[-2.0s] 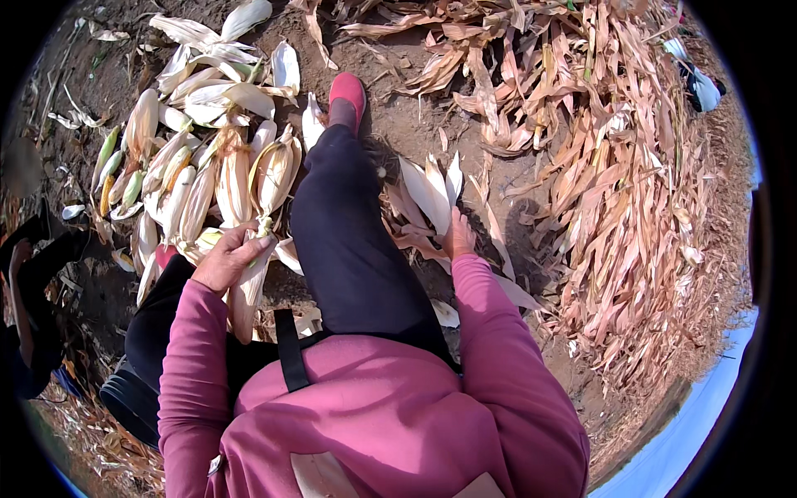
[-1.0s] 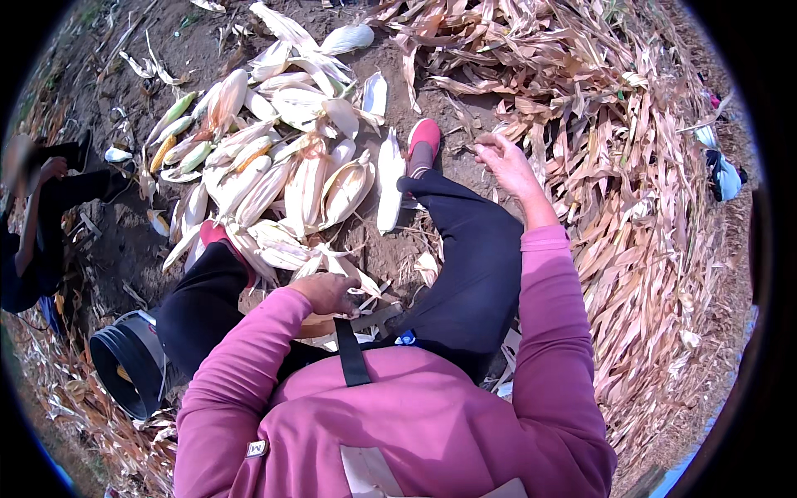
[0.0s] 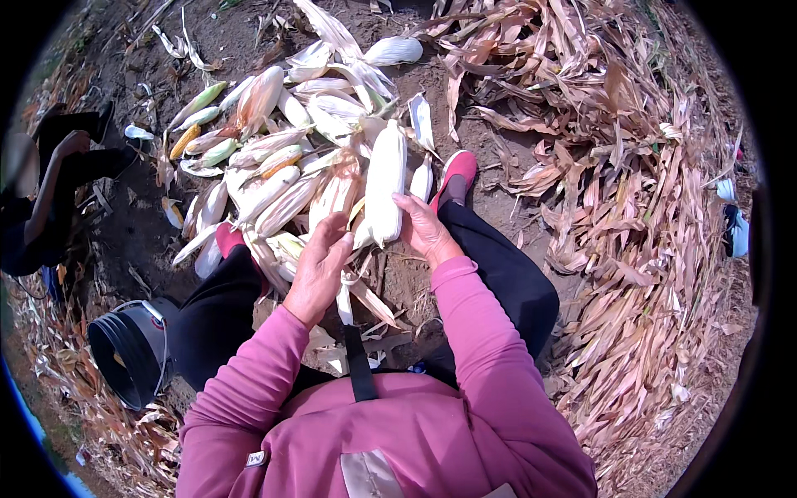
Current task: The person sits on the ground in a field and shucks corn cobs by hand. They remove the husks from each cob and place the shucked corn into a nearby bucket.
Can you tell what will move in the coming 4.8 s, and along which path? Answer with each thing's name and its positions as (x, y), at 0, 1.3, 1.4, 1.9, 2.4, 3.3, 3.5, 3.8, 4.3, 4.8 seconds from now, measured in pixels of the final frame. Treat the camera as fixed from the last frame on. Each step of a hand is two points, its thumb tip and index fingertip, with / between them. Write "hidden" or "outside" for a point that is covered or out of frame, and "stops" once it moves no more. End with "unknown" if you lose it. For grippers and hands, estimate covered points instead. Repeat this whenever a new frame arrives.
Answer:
yellow corn ear with white husk: (385, 187) (344, 209) (343, 209) (346, 210) (339, 204) (342, 205) (346, 206) (334, 196) (332, 197) (343, 200)
bunch of thin cream husk leaves: hidden hidden hidden hidden hidden (388, 162) (404, 157) (453, 146) (390, 165) (408, 161)
left hand: (351, 241)/(348, 221) (353, 198)/(333, 184) (353, 198)/(332, 183) (342, 201)/(329, 177) (341, 192)/(331, 174) (339, 201)/(333, 183) (344, 206)/(340, 184) (318, 190)/(330, 176) (328, 197)/(335, 171) (311, 181)/(335, 165)
right hand: (398, 197)/(382, 191) (368, 226)/(373, 198) (370, 223)/(373, 200) (382, 213)/(369, 208) (390, 209)/(390, 194) (387, 203)/(382, 192) (395, 199)/(389, 191) (426, 176)/(407, 175) (371, 214)/(363, 199) (383, 201)/(381, 185)

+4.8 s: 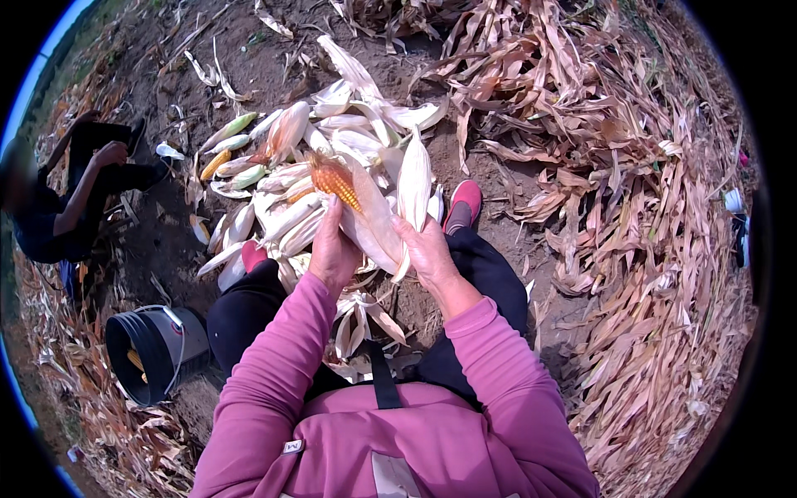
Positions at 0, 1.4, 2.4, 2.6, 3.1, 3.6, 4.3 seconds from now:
yellow corn ear with white husk: (360, 215) (349, 216) (351, 254) (384, 323) (426, 334) (454, 334) (439, 331)
bunch of thin cream husk leaves: (415, 184) (439, 192) (423, 214) (443, 269) (494, 306) (524, 315) (509, 310)
tuft of brown corn silk: hidden (345, 195) (345, 195) (357, 270) (391, 273) (401, 275) (385, 275)
left hand: (334, 197)/(353, 187) (329, 196)/(343, 188) (301, 222)/(324, 198) (371, 302)/(373, 268) (370, 298)/(380, 303) (398, 329)/(394, 281) (390, 317)/(380, 315)
right hand: (393, 218)/(392, 205) (419, 202)/(415, 189) (420, 268)/(412, 242) (444, 315)/(435, 288) (485, 348)/(478, 325) (511, 356)/(506, 334) (495, 352)/(490, 329)

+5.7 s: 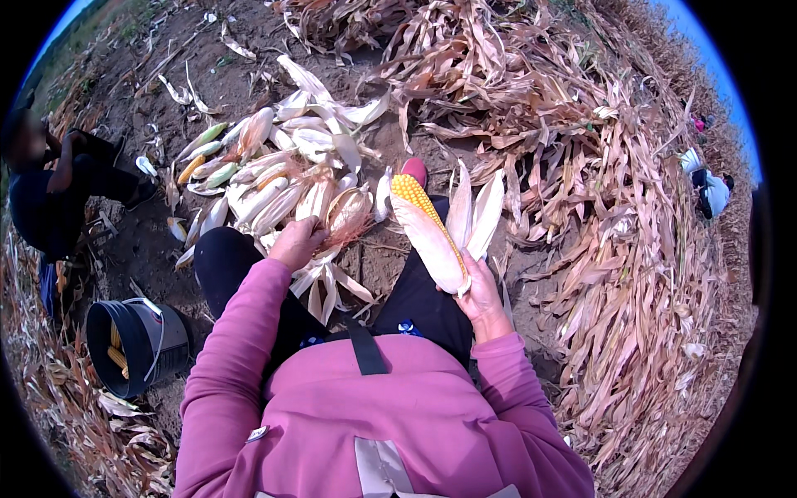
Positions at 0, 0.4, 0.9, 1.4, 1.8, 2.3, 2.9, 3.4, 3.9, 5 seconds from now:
yellow corn ear with white husk: (428, 232) (437, 226) (398, 205) (350, 207) (324, 210) (319, 216) (299, 198) (289, 193) (287, 177) (299, 168)
bunch of thin cream husk leaves: (476, 214) (483, 214) (454, 186) (407, 182) (373, 186) (404, 190) (350, 172) (366, 148) (371, 121) (342, 99)
left hand: (327, 236)/(318, 231) (296, 199)/(291, 193) (348, 222)/(350, 213) (336, 216)/(347, 204) (324, 202)/(336, 197) (309, 198)/(322, 193) (302, 183)/(310, 182) (286, 175)/(304, 172) (271, 161)/(294, 152) (298, 155)/(308, 151)
right hand: (467, 250)/(455, 243) (473, 249)/(459, 241) (443, 224)/(434, 214) (396, 221)/(389, 210) (363, 222)/(358, 213) (372, 210)/(370, 194) (314, 230)/(326, 205) (342, 178)/(329, 179) (359, 141)/(341, 144) (321, 143)/(314, 160)

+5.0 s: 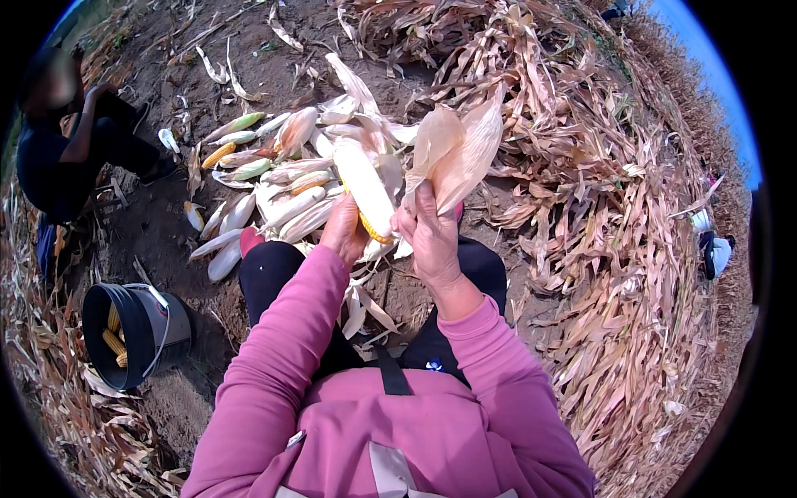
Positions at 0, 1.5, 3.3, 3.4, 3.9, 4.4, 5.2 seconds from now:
yellow corn ear with white husk: (365, 195) (403, 249) (361, 258) (358, 258) (389, 288) (134, 275) (110, 321)
bunch of thin cream husk leaves: (455, 152) (462, 134) hidden (510, 305) stops
left hand: (367, 182)/(376, 179) (430, 237)/(418, 214) (340, 196)/(367, 214) (324, 196)/(358, 210) (358, 303)/(356, 261) (132, 291)/(152, 285) (259, 178)/(266, 176)
right hand: (416, 190)/(400, 203) (438, 153)/(424, 176) (499, 264)/(498, 254) (427, 285)/(429, 258) (416, 325)/(410, 300) (468, 261)/(458, 257) (428, 282)/(426, 284)

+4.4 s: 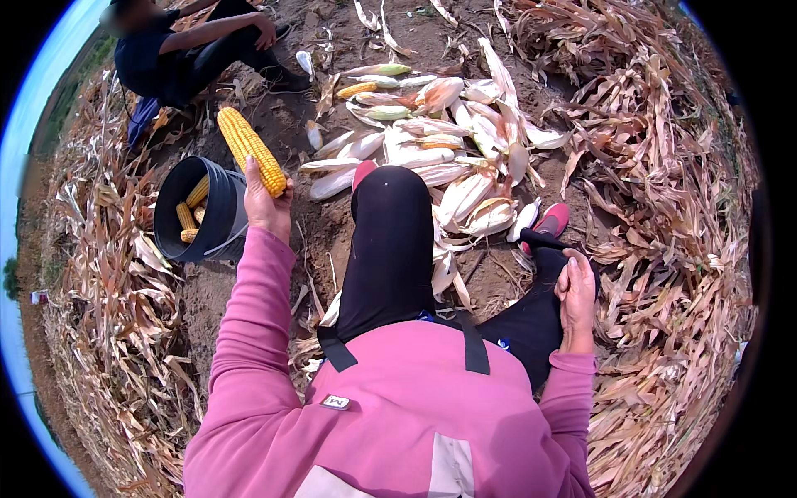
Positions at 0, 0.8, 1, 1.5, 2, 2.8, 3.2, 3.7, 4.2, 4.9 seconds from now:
yellow corn ear with white husk: (252, 152) (197, 193) stops
large corn ear in pale husk: (464, 197) (464, 197) (464, 197) (464, 197) (464, 197) (470, 160) (495, 161) (497, 157) (502, 157) (506, 149)
left hand: (248, 161)/(269, 165) (429, 105)/(432, 107) (461, 165)/(452, 155) (455, 149)/(446, 139) (447, 158)/(438, 144) (490, 162)/(471, 136) (514, 147)/(500, 136) (496, 129)/(501, 131) (498, 133)/(498, 126) (510, 128)/(505, 120)
right hand: (573, 258)/(565, 252) (524, 271)/(521, 272) (500, 266)/(500, 268) (479, 239)/(478, 239) (436, 228)/(441, 233) (478, 220)/(485, 227) (507, 180)/(519, 164) (530, 160)/(523, 163) (539, 164)/(530, 156) (535, 161)/(532, 155)

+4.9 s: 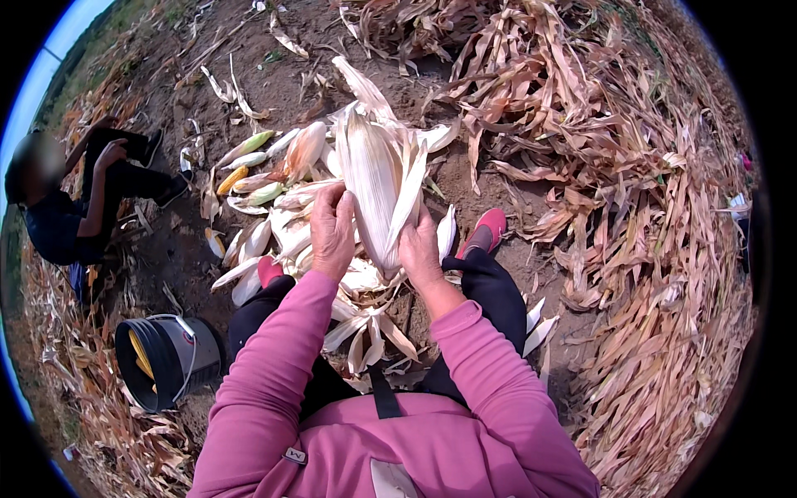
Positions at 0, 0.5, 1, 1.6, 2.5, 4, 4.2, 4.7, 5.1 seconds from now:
large corn ear in pale husk: (374, 197) (331, 203) (341, 203) (308, 199) (308, 195) (340, 207) (342, 206) (325, 189) (342, 206)
bunch of cream and tan husk leaves: (410, 184) (414, 196) (392, 204) (436, 240) (383, 306) (394, 327) (396, 328) (398, 312) (403, 323)
left hand: (348, 197)/(343, 184) (329, 193)/(337, 183) (339, 199)/(354, 187) (287, 175)/(303, 172) (280, 174)/(298, 166) (325, 179)/(350, 185) (322, 178)/(348, 185) (305, 171)/(310, 163) (321, 184)/(339, 180)
right hand: (399, 210)/(398, 198) (413, 202)/(403, 198) (390, 213)/(380, 201) (431, 202)/(421, 224) (350, 278)/(342, 260) (342, 290)/(364, 276) (343, 289)/(361, 275) (359, 260)/(379, 247) (355, 280)/(366, 249)

